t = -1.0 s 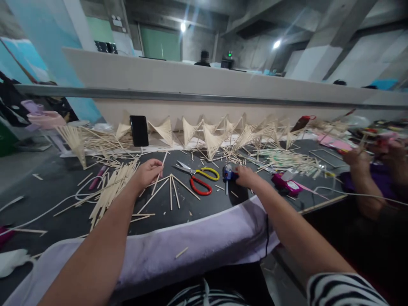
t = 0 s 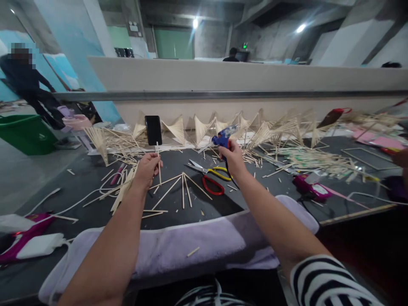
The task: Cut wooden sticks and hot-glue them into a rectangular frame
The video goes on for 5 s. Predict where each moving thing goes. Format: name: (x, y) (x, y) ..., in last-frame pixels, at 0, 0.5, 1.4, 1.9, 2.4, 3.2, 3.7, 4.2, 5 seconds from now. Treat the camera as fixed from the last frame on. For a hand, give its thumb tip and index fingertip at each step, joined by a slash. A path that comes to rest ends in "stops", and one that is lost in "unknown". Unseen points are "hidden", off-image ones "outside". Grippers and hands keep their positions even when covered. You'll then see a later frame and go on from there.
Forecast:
blue hot glue gun: (222, 139) (222, 144) (209, 161) (217, 156) (221, 159) (211, 167) (202, 173) (201, 166) (217, 160)
long wooden stick: (159, 165) (155, 164) (170, 169) (171, 169) (175, 174) (171, 170) (184, 176) (182, 175) (176, 169)
left hand: (162, 159)/(160, 157) (157, 160)/(155, 157) (172, 166)/(171, 162) (175, 164)/(174, 164) (181, 169)/(180, 170) (179, 165)/(180, 166) (195, 181)/(195, 182) (191, 170)/(190, 177) (182, 167)/(185, 168)
right hand: (221, 147)/(224, 142) (220, 150)/(221, 147) (207, 165)/(207, 162) (213, 161)/(211, 159) (215, 165)/(214, 165) (207, 175)/(205, 174) (198, 186)/(196, 185) (202, 173)/(203, 168) (211, 160)/(209, 168)

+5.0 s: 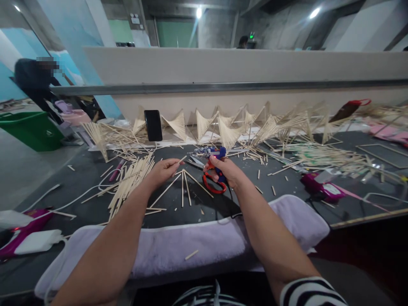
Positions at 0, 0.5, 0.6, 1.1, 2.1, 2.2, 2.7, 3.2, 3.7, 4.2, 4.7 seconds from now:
blue hot glue gun: (217, 156) (217, 156) (217, 156) (217, 157) (217, 156) (217, 156) (217, 156) (217, 156) (216, 157) (221, 155) (245, 165)
long wooden stick: (174, 166) (173, 166) (173, 166) (173, 166) (173, 166) (173, 166) (174, 167) (174, 167) (174, 166) (174, 168) (166, 169)
left hand: (180, 165)/(184, 165) (179, 165)/(183, 165) (179, 165)/(183, 165) (179, 164)/(183, 165) (181, 164)/(182, 165) (181, 164)/(182, 166) (181, 165)/(182, 168) (180, 165)/(182, 168) (180, 164)/(182, 167) (179, 164)/(179, 167) (173, 158)/(175, 159)
right hand: (211, 156)/(208, 165) (210, 157)/(209, 169) (210, 157)/(209, 170) (209, 159)/(211, 171) (210, 157)/(211, 170) (210, 156)/(211, 170) (210, 157)/(211, 170) (210, 158)/(210, 172) (209, 159)/(210, 172) (216, 163)/(211, 169) (244, 172)/(246, 161)

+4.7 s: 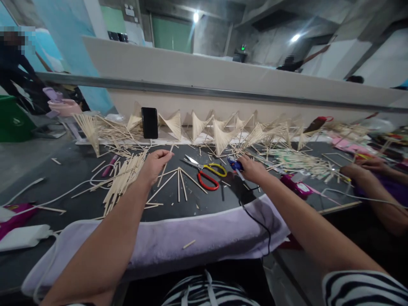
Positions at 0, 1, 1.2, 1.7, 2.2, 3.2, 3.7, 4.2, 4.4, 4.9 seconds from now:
blue hot glue gun: (236, 165) (238, 174) stops
long wooden stick: (165, 166) (186, 173) (193, 173) (209, 160) (200, 169) hidden hidden (176, 183) (182, 189) (176, 196)
L-shaped glued stick frame: (182, 167) (182, 167) (182, 167) (182, 167) (182, 167) (182, 167) (182, 167) (186, 169) (184, 169) (194, 165)
short wooden stick: (178, 185) (178, 185) (178, 185) (178, 185) (178, 185) (178, 185) (153, 180) hidden hidden hidden
short wooden stick: (184, 185) (184, 185) (184, 185) (184, 185) (184, 185) (181, 187) (159, 180) hidden hidden hidden
left hand: (174, 155)/(174, 157) (186, 165)/(185, 167) (190, 167)/(192, 166) (190, 173)/(191, 173) (201, 178)/(200, 167) (177, 191)/(174, 194) (145, 196)/(142, 198) (171, 186)/(171, 187) (179, 190)/(180, 194) (173, 195)/(176, 196)
right hand: (235, 171)/(237, 162) (186, 178)/(182, 177) (192, 172)/(192, 176) (207, 160)/(204, 164) (198, 171)/(198, 171) (197, 181)/(198, 180) (196, 182)/(197, 181) (202, 184)/(196, 181) (205, 190)/(196, 187) (197, 193)/(194, 189)

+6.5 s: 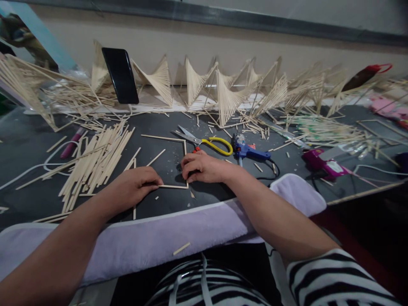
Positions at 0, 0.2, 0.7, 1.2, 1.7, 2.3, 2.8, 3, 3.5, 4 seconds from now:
long wooden stick: (165, 186) (166, 186) (166, 186) (165, 187) (164, 188) (168, 195) (163, 188) stops
L-shaped glued stick frame: (184, 141) (184, 141) (184, 141) (184, 141) (179, 142) (172, 153) (178, 143) stops
left hand: (158, 184)/(162, 188) (158, 185)/(162, 187) (160, 185)/(163, 187) (159, 185)/(162, 189) (158, 186)/(162, 189) (158, 195)/(161, 196) (156, 187)/(159, 190) stops

